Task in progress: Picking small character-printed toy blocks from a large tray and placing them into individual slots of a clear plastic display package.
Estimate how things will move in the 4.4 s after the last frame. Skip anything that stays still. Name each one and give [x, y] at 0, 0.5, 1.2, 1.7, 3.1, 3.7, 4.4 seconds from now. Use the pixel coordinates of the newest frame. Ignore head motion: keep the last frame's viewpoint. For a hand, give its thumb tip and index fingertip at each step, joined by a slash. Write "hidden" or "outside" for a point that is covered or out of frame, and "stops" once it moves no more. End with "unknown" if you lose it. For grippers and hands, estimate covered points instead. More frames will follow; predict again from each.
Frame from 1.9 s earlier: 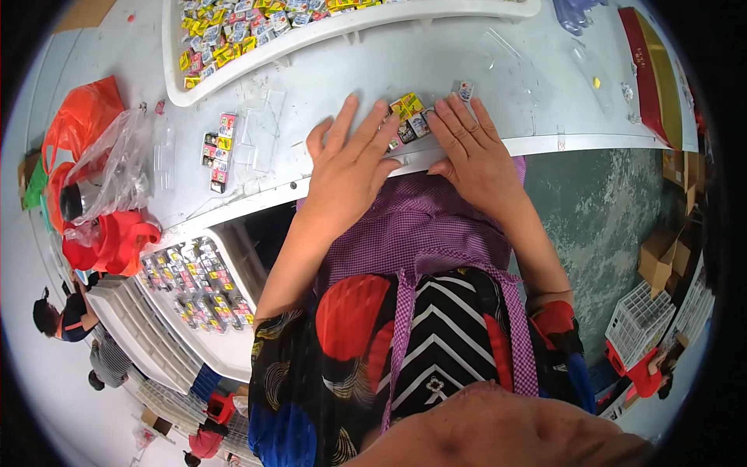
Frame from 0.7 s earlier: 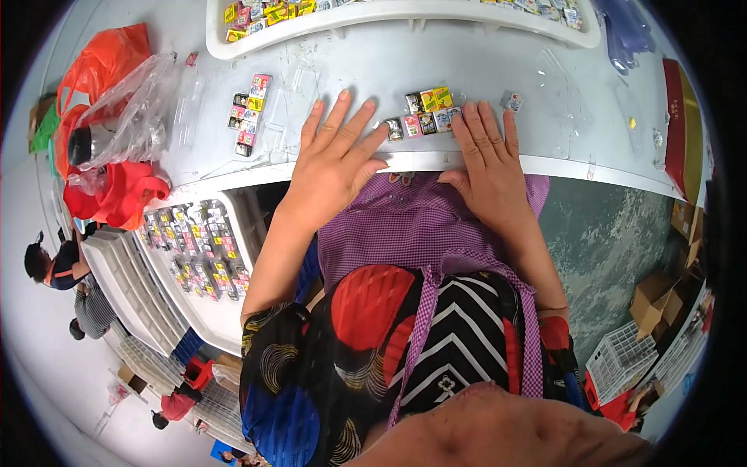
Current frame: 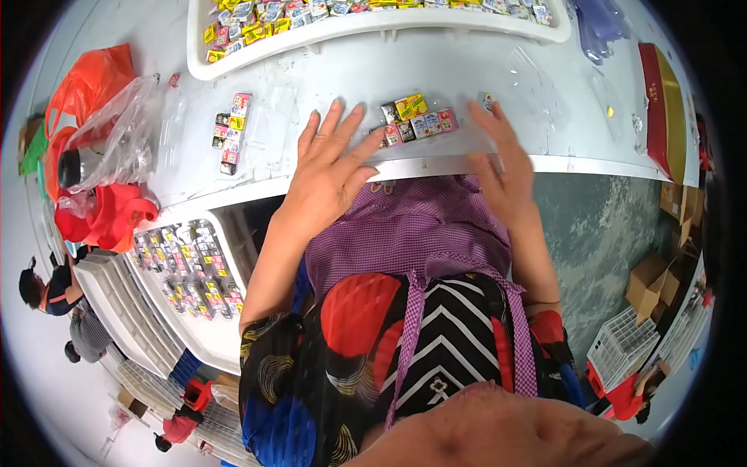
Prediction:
clear plastic package of colorful blocks: [414, 120] [414, 120] [414, 120] [418, 111] [428, 111] [419, 118] [420, 120]
small gray-white printed toy block: [488, 100] [493, 104] [359, 145] hidden [385, 154] [398, 147] [398, 147]
left hand: [370, 170]/[377, 135] [361, 164]/[359, 142] [369, 165]/[359, 131] [369, 167]/[363, 131] [380, 171]/[387, 148] [399, 95]/[405, 78] [402, 97]/[401, 93]
right hand: [466, 152]/[474, 108] [494, 115]/[489, 95] [382, 155]/[367, 142] [401, 154]/[375, 139] [421, 163]/[398, 145] [425, 149]/[417, 112] [434, 131]/[418, 98]

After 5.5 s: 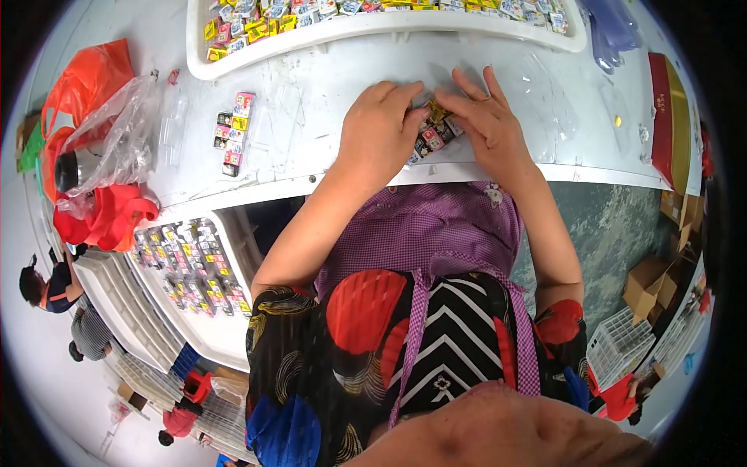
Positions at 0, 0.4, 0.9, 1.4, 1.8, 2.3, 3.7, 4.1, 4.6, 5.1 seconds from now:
clear plastic package of colorful blocks: [437, 128] [438, 130] [448, 129] [448, 132] [438, 138] [438, 127] [424, 122] stops
left hand: [420, 113]/[418, 91] [421, 115]/[417, 97] [433, 169]/[436, 124] [426, 171]/[434, 127] [426, 187]/[433, 128] [430, 184]/[430, 122] [403, 119]/[402, 101] [405, 132]/[401, 125] [405, 124]/[401, 121] [407, 125]/[403, 122]
right hand: [458, 114]/[437, 99] [455, 120]/[442, 98] [454, 123]/[444, 96] [451, 130]/[440, 101] [447, 150]/[434, 111] [432, 175]/[438, 106] [427, 161]/[438, 99] [431, 156]/[439, 95] [421, 143]/[440, 92] [421, 141]/[439, 91]

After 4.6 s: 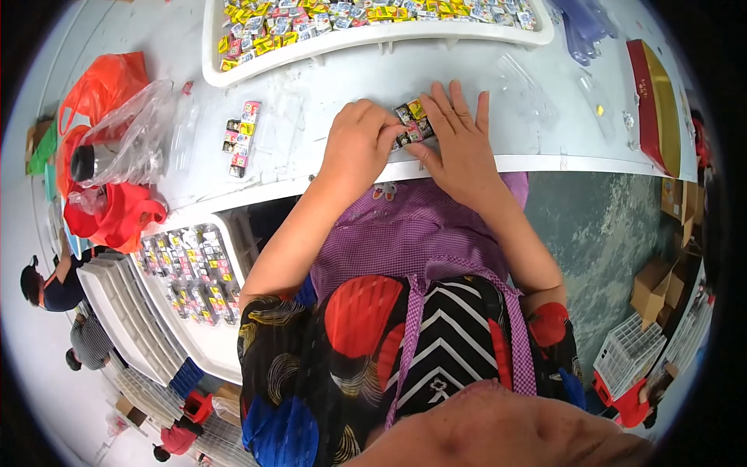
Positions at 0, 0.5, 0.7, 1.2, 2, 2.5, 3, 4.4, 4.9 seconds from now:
clear plastic package of colorful blocks: [414, 123] [413, 123] [412, 124] [417, 127] [414, 125] [418, 126] [416, 126] [409, 118] [227, 146]
small gray-white printed toy block: [391, 146] [391, 146] [391, 146] [396, 152] [398, 152] [403, 152] [402, 150] [384, 150] [233, 180]
left hand: [394, 129]/[390, 126] [396, 131]/[392, 127] [397, 130]/[391, 128] [401, 140]/[393, 137] [394, 156]/[396, 138] [401, 174]/[403, 136] [398, 166]/[404, 133] [375, 100]/[374, 101] [205, 147]/[209, 149]

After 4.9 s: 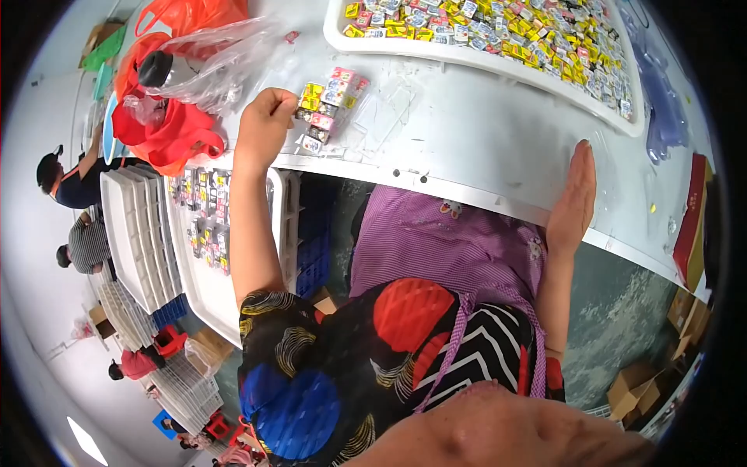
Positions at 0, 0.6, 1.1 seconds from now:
clear plastic package of colorful blocks: [322, 109] [336, 102] [336, 102]
left hand: [294, 101]/[296, 104] [300, 93]/[294, 85] [378, 141]/[380, 117]
right hand: [584, 181]/[584, 149] [607, 243]/[612, 198] [605, 455]/[628, 433]

